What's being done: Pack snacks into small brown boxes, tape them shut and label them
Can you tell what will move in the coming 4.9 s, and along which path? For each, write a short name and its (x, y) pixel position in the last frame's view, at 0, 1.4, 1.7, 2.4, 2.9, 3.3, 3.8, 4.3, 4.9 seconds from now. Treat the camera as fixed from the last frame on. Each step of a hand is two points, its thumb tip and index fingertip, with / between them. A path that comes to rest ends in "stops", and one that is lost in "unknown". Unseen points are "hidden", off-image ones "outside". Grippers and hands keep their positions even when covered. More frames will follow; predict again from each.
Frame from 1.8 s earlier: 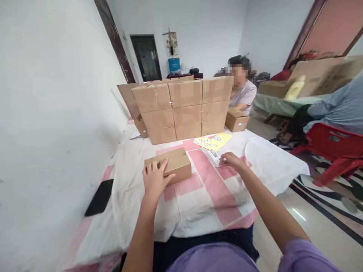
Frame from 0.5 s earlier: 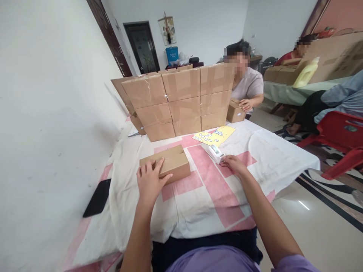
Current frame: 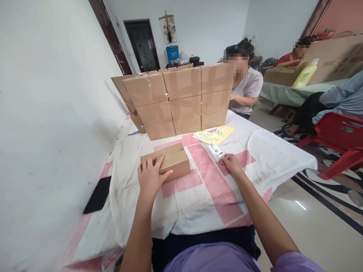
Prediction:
small blue-edged white label: hidden hidden hidden hidden hidden hidden hidden (209, 131) (203, 139)
strip of clear tape: (221, 159) (163, 158) (165, 157) (160, 160) (161, 161) (163, 160) (165, 159) stops
right hand: (219, 159)/(225, 161) (165, 162)/(163, 142) (167, 158)/(165, 142) (167, 159)/(165, 155) (165, 160)/(166, 157) (180, 168)/(181, 157) (223, 143)/(225, 146) (212, 133)/(208, 132) (204, 137)/(204, 140)

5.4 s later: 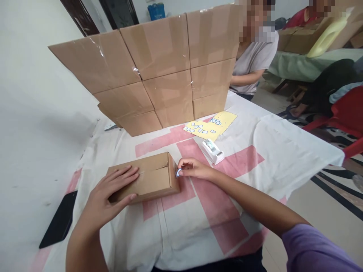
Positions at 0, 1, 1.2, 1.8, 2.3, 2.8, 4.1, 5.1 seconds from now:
small brown cardboard box: (144, 179) (144, 178) (145, 178) (144, 177) (141, 182) (140, 180) (149, 172) (270, 103)
small blue-edged white label: (179, 172) (176, 175) (176, 175) (176, 178) hidden hidden (167, 188) (271, 119)
left hand: (135, 192)/(139, 174) (135, 193)/(139, 175) (136, 191)/(139, 174) (132, 185)/(137, 174) (175, 185)/(159, 187) (174, 188)/(160, 191) (163, 186)/(146, 180) (271, 114)/(277, 107)
right hand: (178, 175)/(180, 171) (174, 178)/(178, 173) (175, 178)/(173, 161) (176, 177)/(174, 164) (174, 187)/(172, 173) (174, 188)/(170, 172) (175, 191)/(170, 169) (273, 136)/(281, 129)

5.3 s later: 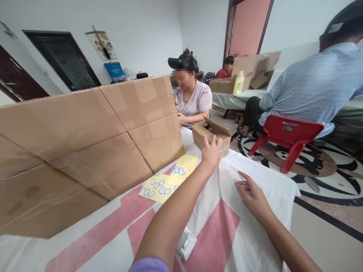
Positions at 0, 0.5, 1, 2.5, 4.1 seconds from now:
small brown cardboard box: (211, 138) (209, 136) (210, 143) (209, 142) (199, 134)
small blue-edged white label: (221, 151) (221, 151) (220, 152) hidden (205, 142)
left hand: (219, 149)/(221, 140) (222, 148)/(219, 140) (207, 126)/(205, 127) (207, 126)/(199, 125) (27, 213)/(20, 208)
right hand: (238, 184)/(238, 173) (224, 130)/(224, 124) (225, 127)/(220, 126) (212, 149)/(210, 137) outside

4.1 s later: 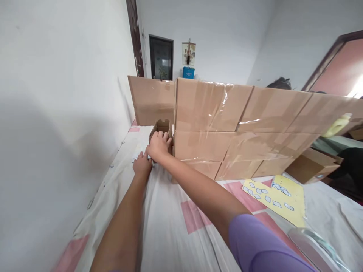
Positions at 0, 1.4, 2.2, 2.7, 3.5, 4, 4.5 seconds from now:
small brown cardboard box: (161, 137) outside outside outside outside outside outside
bunch of snack packets: (142, 157) hidden outside outside outside outside hidden
right hand: (151, 145)/(154, 136) outside outside outside outside outside outside

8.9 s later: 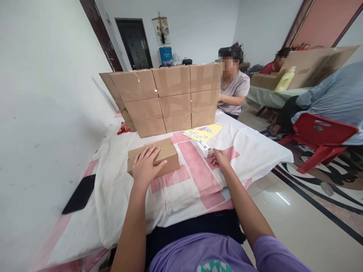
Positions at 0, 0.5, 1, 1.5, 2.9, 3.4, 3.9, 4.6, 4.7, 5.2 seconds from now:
strip of clear tape: hidden hidden hidden hidden hidden (209, 155) (194, 149) (149, 149) (150, 150) (145, 148)
left hand: (164, 159)/(159, 148) (164, 158)/(160, 148) (164, 159)/(160, 148) (164, 159)/(159, 148) (164, 159)/(160, 148) (164, 159)/(160, 148) (163, 162)/(161, 150) (148, 159)/(150, 149) (150, 160)/(144, 148) (150, 161)/(143, 150)
right hand: (212, 149)/(212, 155) (210, 147)/(211, 155) (214, 148)/(215, 155) (211, 150)/(210, 153) (208, 152)/(213, 153) (208, 154)/(215, 156) (196, 142)/(204, 152) (155, 156)/(155, 150) (153, 156)/(153, 150) (145, 149)/(148, 150)

